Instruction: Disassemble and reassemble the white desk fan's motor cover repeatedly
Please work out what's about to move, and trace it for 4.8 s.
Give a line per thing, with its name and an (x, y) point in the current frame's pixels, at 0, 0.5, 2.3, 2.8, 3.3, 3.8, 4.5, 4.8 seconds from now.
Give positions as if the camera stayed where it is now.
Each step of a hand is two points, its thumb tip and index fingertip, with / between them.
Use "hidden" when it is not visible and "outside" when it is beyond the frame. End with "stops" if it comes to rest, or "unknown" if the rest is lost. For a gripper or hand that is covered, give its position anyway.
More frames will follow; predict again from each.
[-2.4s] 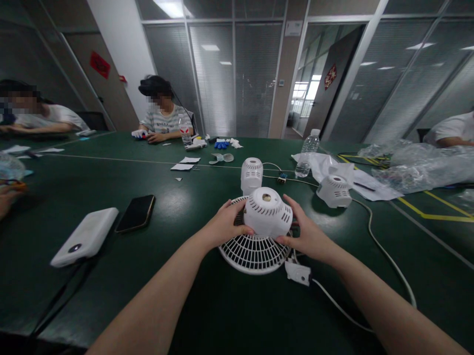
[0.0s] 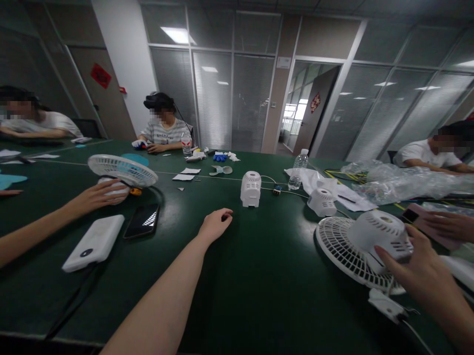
white desk fan body with grille and motor: (354, 254) (356, 256) hidden (267, 242) (252, 232) stops
white vented motor cover: (381, 237) (390, 235) (322, 195) stops
white vented motor cover: (251, 186) (251, 186) (251, 186) (251, 186) (251, 186) (249, 185) (254, 182) (278, 176)
left hand: (231, 217)/(233, 212) (231, 217)/(233, 212) (231, 218)/(233, 212) (230, 214)/(233, 213) (228, 208)/(231, 207) (236, 211)/(236, 203) stops
right hand: (379, 242)/(405, 220) (388, 245)/(418, 218) unknown

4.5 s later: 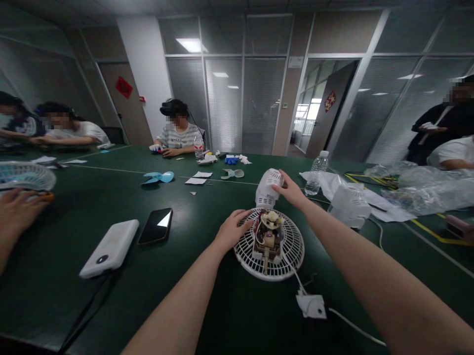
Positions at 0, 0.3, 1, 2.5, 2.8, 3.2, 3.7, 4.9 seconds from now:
white desk fan body with grille and motor: (269, 244) (269, 243) (274, 249) (273, 259) stops
white vented motor cover: (270, 187) (298, 183) (301, 219) (273, 224) stops
left hand: (252, 220)/(251, 211) (252, 219)/(252, 211) (264, 225)/(267, 208) (264, 222)/(260, 200) (262, 221)/(260, 199) (262, 222)/(262, 205) (264, 222)/(263, 206) (270, 249)/(262, 205)
right hand: (273, 185)/(280, 170) (309, 183)/(315, 175) (321, 219)/(317, 222) (295, 249)/(291, 219) (287, 249)/(291, 217) (283, 253)/(288, 219) (282, 280)/(292, 294) (285, 251)/(290, 217)

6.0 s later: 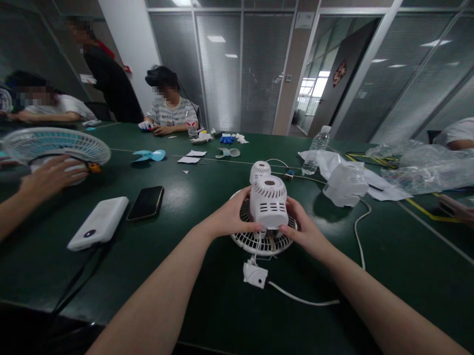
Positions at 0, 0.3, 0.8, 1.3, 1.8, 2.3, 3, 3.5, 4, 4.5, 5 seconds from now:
left hand: (260, 229)/(258, 186) (257, 229)/(257, 186) (260, 235)/(259, 187) (260, 241)/(256, 181) (267, 239)/(254, 179) (263, 236)/(257, 181) stops

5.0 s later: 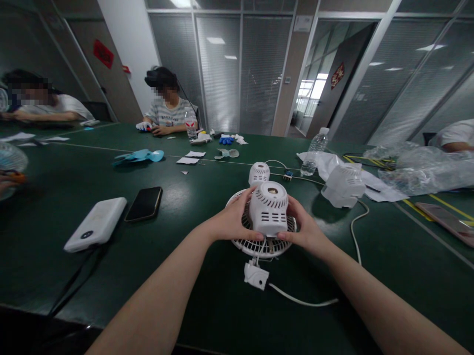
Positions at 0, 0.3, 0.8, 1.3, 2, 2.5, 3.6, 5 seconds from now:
left hand: (259, 239)/(258, 186) (260, 238)/(258, 186) (259, 239)/(257, 186) (263, 239)/(261, 187) (261, 234)/(258, 186) (261, 236)/(258, 186) (257, 219)/(255, 188) (264, 222)/(260, 194)
right hand: (278, 234)/(282, 192) (278, 236)/(281, 195) (277, 238)/(281, 193) (278, 236)/(282, 193) (276, 231)/(283, 192) (276, 232)/(281, 191) (303, 207)/(301, 186) (285, 220)/(287, 195)

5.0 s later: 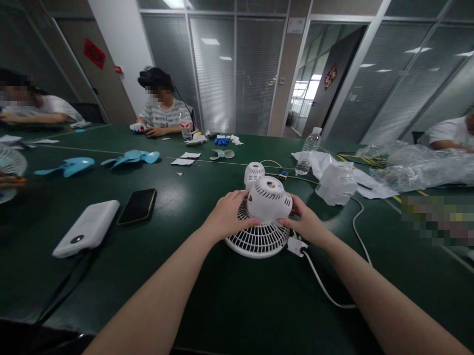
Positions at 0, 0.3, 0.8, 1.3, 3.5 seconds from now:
white desk fan body with grille and motor: (256, 233) (255, 233) (253, 235) (255, 234) (367, 248)
white vented motor cover: (269, 200) (268, 201) (264, 205) (261, 209) (414, 235)
left hand: (258, 221)/(254, 193) (255, 216)/(253, 196) (247, 218)/(253, 203) (239, 208)/(246, 192) (231, 205)/(235, 200)
right hand: (279, 219)/(280, 194) (277, 223)/(279, 198) (273, 229)/(278, 203) (276, 226)/(277, 227) (410, 253)/(458, 234)

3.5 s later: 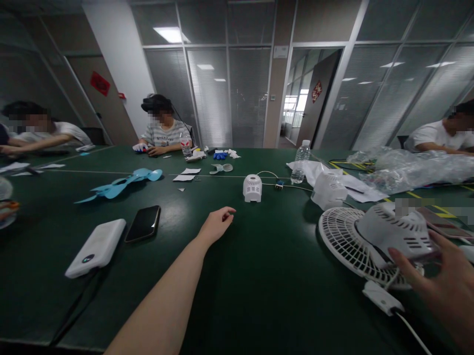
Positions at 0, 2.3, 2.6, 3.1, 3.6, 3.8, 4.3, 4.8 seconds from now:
white desk fan body with grille and motor: (357, 248) hidden (257, 229) (247, 226) (247, 226) (249, 226) (256, 228) (257, 231)
white vented motor cover: (395, 233) (332, 180) stops
white vented motor cover: (253, 188) (253, 188) (253, 188) (249, 185) (262, 179) (281, 187) (276, 198) (268, 194)
left hand: (232, 216)/(235, 212) (235, 218)/(238, 213) (235, 212)/(236, 204) (233, 209)/(231, 200) (233, 209)/(232, 200) (235, 209)/(234, 200) (240, 209)/(239, 200) (249, 214)/(250, 194)

